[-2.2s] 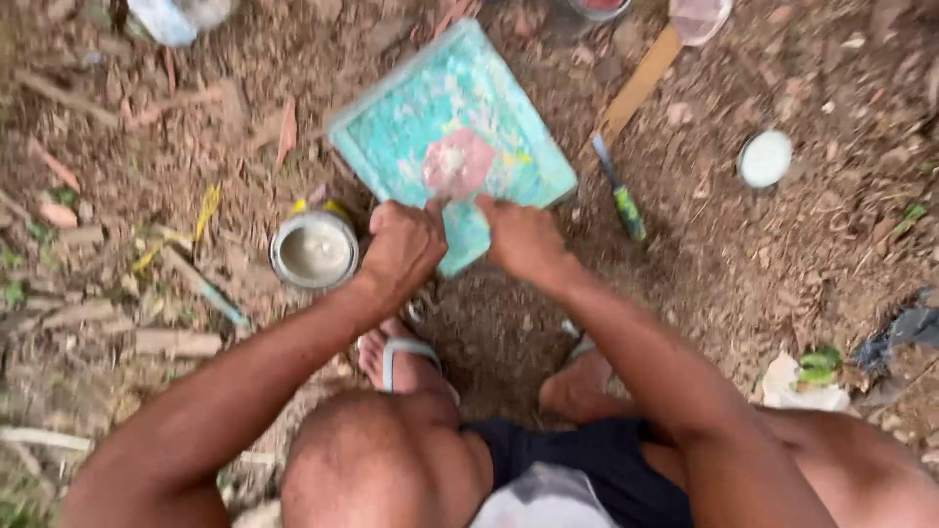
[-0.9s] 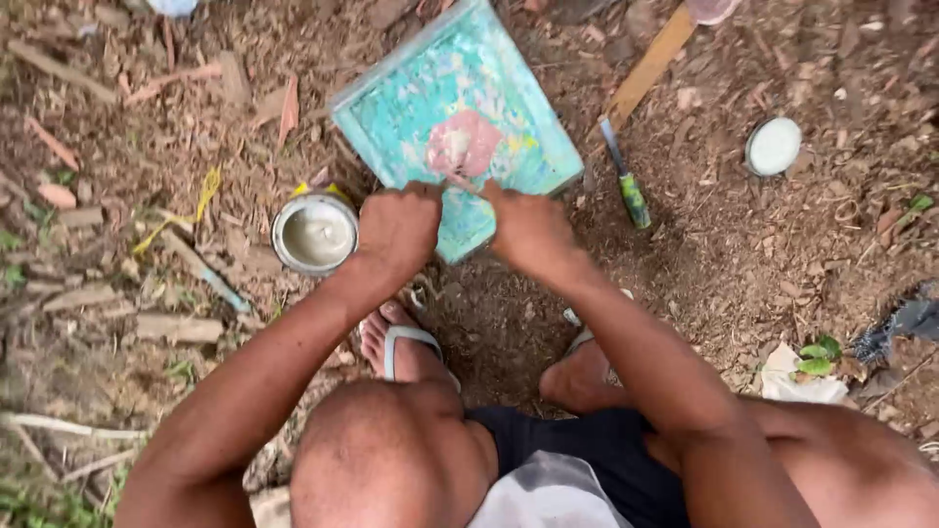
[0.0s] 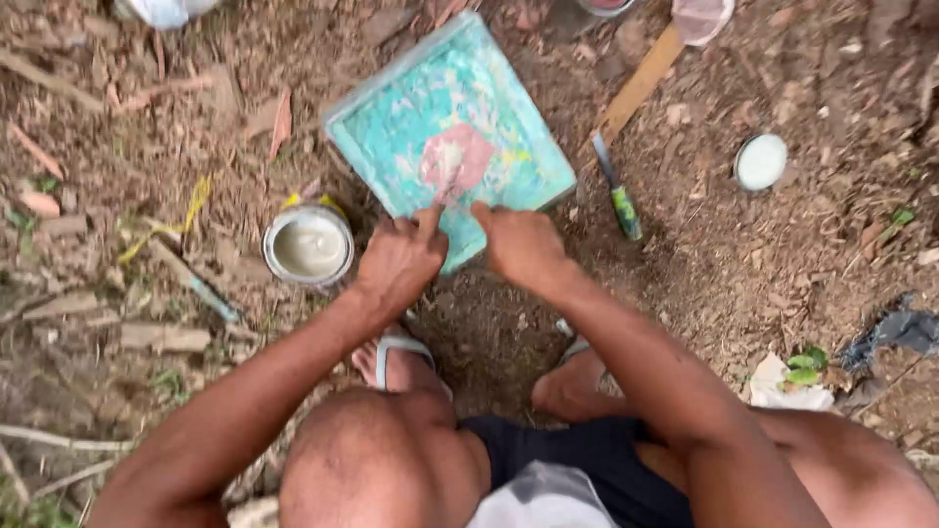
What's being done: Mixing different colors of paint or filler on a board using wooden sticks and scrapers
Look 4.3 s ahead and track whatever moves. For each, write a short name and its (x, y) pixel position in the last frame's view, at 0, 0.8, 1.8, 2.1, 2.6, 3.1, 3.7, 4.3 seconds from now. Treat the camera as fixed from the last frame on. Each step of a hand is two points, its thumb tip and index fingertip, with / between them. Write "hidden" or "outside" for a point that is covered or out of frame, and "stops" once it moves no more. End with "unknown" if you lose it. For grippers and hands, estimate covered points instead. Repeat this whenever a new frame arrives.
small yellow can of white filler: (310, 241) (310, 241) (310, 241) (310, 241) (310, 241) (310, 241) (345, 229) (357, 233)
flat wooden stick with white filler on its tip: (437, 202) (439, 201) (434, 228) (426, 232) (415, 252) (386, 233) (363, 230) (369, 224)
wooden stick with pink filler on its tip: (469, 204) (458, 219) (470, 213) (474, 215) (488, 216) stops
left hand: (427, 236)/(426, 238) (433, 233)/(421, 240) (422, 257)/(422, 254) (399, 266)/(401, 252) (404, 263)/(423, 254) (269, 298)/(280, 295) (280, 213)/(316, 191) (304, 210)/(337, 195)
right hand: (499, 242)/(477, 216) (488, 253)/(474, 227) (500, 247)/(489, 227) (506, 246)/(492, 220) (462, 234)/(455, 221) (419, 249)/(411, 235) (394, 246)/(381, 240) (400, 230)/(387, 227)

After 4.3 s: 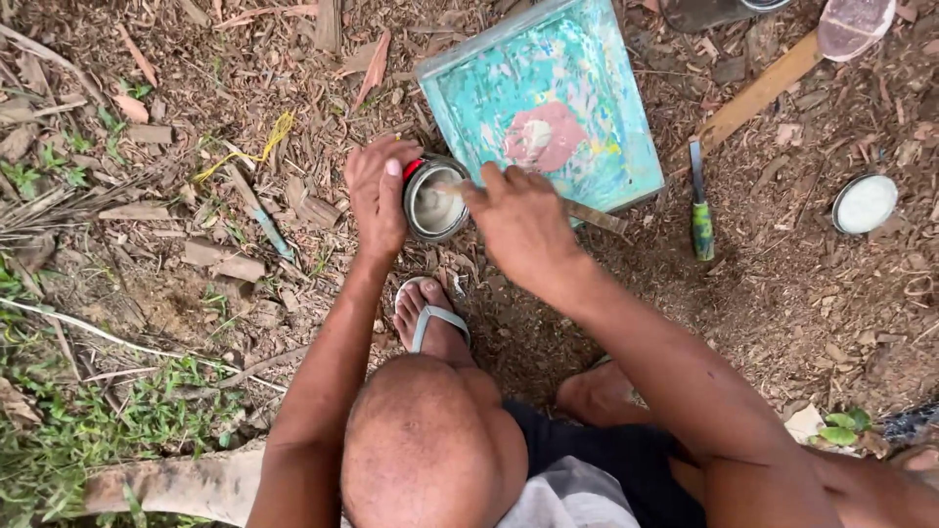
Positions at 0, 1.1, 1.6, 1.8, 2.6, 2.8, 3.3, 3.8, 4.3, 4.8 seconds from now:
small yellow can of white filler: (433, 197) (445, 200) (446, 194) (444, 195) (434, 186) (432, 186) (423, 185) (416, 186) (410, 186) (392, 194)
flat wooden stick with white filler on its tip: (455, 191) (474, 198) (471, 238) (460, 247) (463, 224) (471, 226) (464, 228) (458, 226) (452, 236) (529, 174)
left hand: (390, 163)/(421, 154) (406, 170)/(435, 159) (416, 180)/(444, 165) (402, 175)/(435, 159) (370, 163)/(409, 149) (366, 163)/(406, 149) (357, 159)/(401, 142) (348, 160)/(391, 144) (338, 164)/(381, 145) (317, 252)/(301, 230)
right hand: (486, 203)/(471, 197) (521, 213)/(490, 200) (484, 240)/(474, 242) (474, 244)/(461, 241) (475, 240)/(469, 223) (468, 240)/(468, 221) (466, 246)/(458, 241) (469, 244)/(455, 238) (461, 247)/(438, 241) (521, 198)/(512, 185)

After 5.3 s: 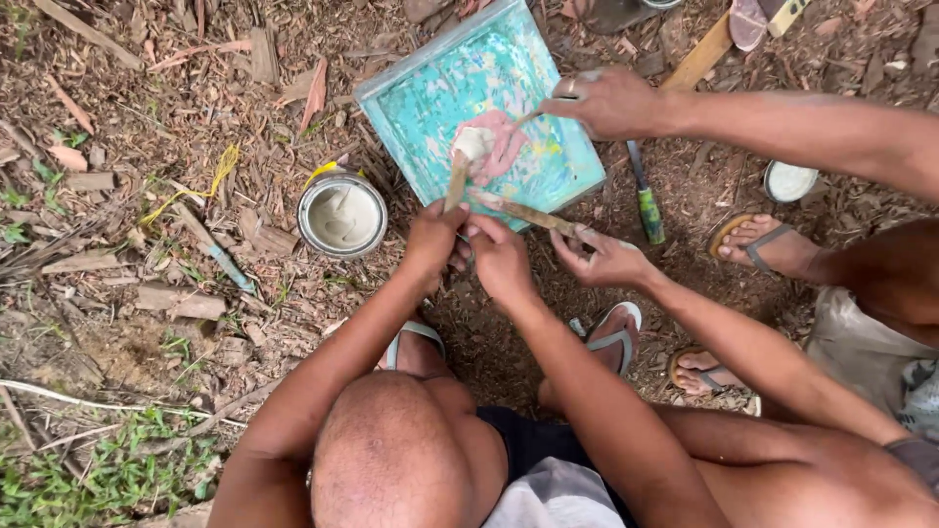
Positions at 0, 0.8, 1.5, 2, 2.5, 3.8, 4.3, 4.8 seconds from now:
flat wooden stick with white filler on its tip: (456, 185) (456, 193) (456, 194) (456, 184) (453, 183) (461, 185) (465, 203) (463, 210)
wooden stick with pink filler on its tip: (534, 216) (506, 194) (497, 201) (496, 178) (498, 177) (482, 205) (492, 192) (492, 209)
left hand: (464, 209)/(467, 210) (453, 212)/(462, 218) (454, 213)/(458, 221) (452, 212)/(455, 218) (446, 202)/(443, 219) (435, 216)/(435, 223) (436, 244)/(440, 212) (447, 249)/(446, 223)
right hand: (472, 227)/(460, 217) (536, 215)/(527, 206) (507, 263)/(513, 219) (514, 225)/(508, 192) (517, 221)/(510, 187) (508, 249)/(500, 223) (518, 217)/(512, 211) (516, 242)/(508, 234)

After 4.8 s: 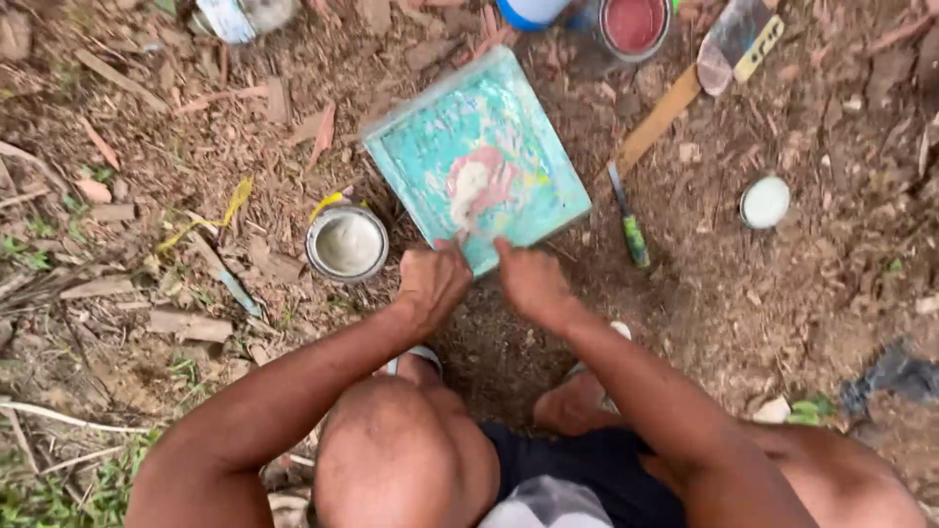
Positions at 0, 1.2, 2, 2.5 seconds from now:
flat wooden stick with white filler on its tip: (459, 238) (470, 246) (452, 259) (461, 250)
left hand: (445, 274)/(443, 249) (447, 284)/(448, 261) (413, 295)/(425, 273) (460, 273)/(443, 259)
right hand: (509, 267)/(501, 259) (530, 258)/(521, 254) (508, 265)/(512, 256) (515, 264)/(504, 245)

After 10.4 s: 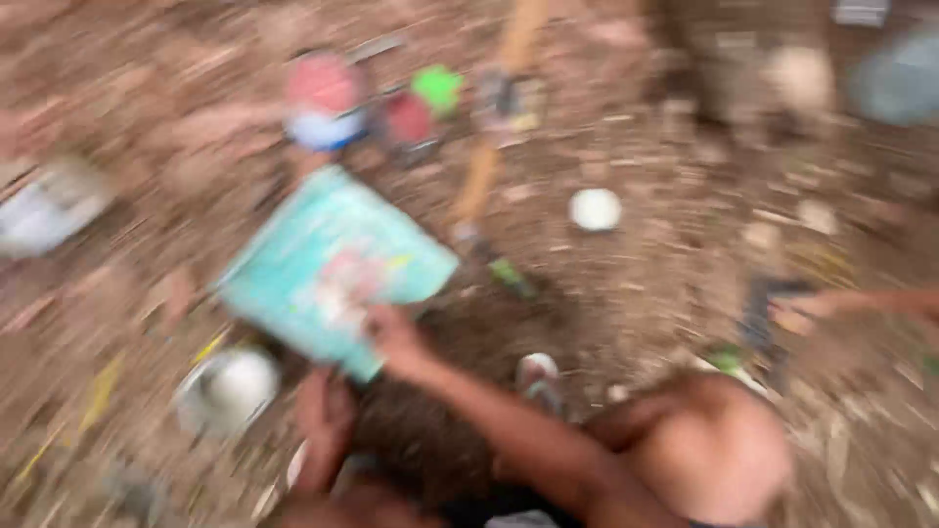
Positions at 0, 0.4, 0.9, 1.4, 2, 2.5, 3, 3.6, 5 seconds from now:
small yellow can of white filler: (227, 389) (227, 389) (227, 389) (247, 367) (250, 368) (251, 368) (263, 363) (259, 363) (252, 363)
flat wooden stick with white filler on its tip: (355, 312) (365, 311) (367, 316) (254, 352) (250, 368) (264, 369) (305, 365) (317, 379) (306, 376)
left hand: (341, 380)/(336, 363) (310, 415)/(314, 404) (262, 432)/(255, 420) (284, 403)/(219, 352) (286, 408)/(225, 352) (289, 403)/(233, 348) (305, 405)/(268, 355) (302, 387)/(238, 351) (297, 388)/(219, 356)
right hand: (361, 321)/(352, 301) (367, 304)/(348, 307) (375, 324)/(363, 305) (300, 358)/(273, 355) (293, 366)/(273, 369) (309, 357)/(286, 359) (334, 361)/(317, 363) (323, 382)/(322, 370) (313, 391)/(313, 374)

